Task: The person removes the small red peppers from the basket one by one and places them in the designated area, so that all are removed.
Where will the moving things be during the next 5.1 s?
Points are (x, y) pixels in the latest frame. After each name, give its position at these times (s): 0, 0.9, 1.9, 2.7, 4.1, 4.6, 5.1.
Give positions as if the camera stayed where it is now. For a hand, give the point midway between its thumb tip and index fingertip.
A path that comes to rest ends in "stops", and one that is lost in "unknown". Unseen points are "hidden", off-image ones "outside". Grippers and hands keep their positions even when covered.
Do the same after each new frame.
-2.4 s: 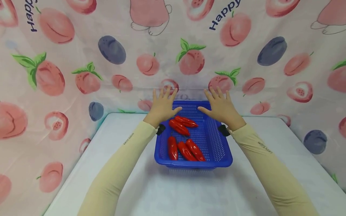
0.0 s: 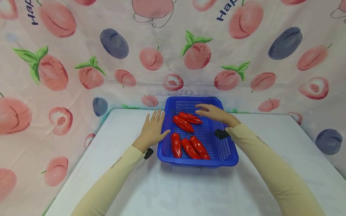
right hand: (196, 110) (198, 124) (201, 139) (200, 142) (198, 143) unknown

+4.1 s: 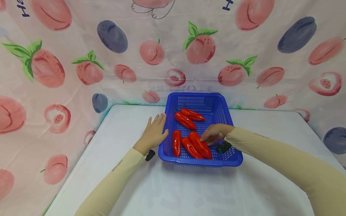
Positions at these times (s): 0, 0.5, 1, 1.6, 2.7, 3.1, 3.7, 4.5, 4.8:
small red pepper: (200, 145) (200, 145) (200, 144) (199, 144) (200, 143) (199, 141) (198, 138) (197, 130) (197, 128)

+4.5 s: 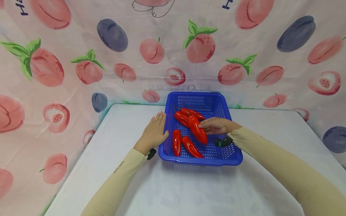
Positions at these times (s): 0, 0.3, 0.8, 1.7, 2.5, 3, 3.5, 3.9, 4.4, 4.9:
small red pepper: (197, 130) (197, 127) (198, 122) (207, 112) (222, 106) (232, 103) (240, 103) (244, 105) (247, 107) (249, 109)
right hand: (199, 126) (198, 124) (200, 118) (208, 109) (226, 104) (237, 100) (244, 99) (247, 100) (251, 102) (252, 105)

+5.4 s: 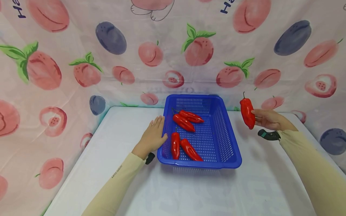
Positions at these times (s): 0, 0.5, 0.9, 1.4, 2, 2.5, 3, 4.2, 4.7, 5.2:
small red pepper: (248, 113) (249, 116) (248, 119) (247, 125) (244, 129) (243, 131) (241, 131) stops
right hand: (250, 109) (250, 113) (251, 116) (250, 122) (246, 126) (244, 128) stops

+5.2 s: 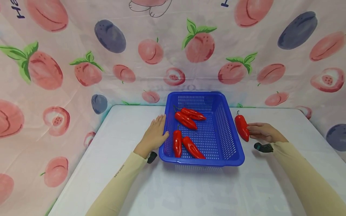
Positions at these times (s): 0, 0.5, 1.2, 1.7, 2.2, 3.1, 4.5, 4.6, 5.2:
right hand: (248, 127) (248, 126) (258, 120) (257, 118) (254, 108) (234, 107) (203, 114) (201, 115) (197, 120)

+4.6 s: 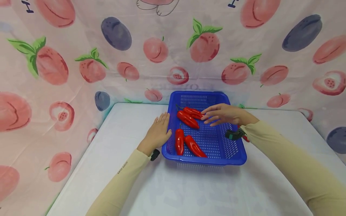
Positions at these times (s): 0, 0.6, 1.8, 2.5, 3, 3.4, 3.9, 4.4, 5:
right hand: (204, 114) (200, 119) (196, 131) (196, 132) (196, 133) (195, 137) (196, 140) (193, 142) (194, 142)

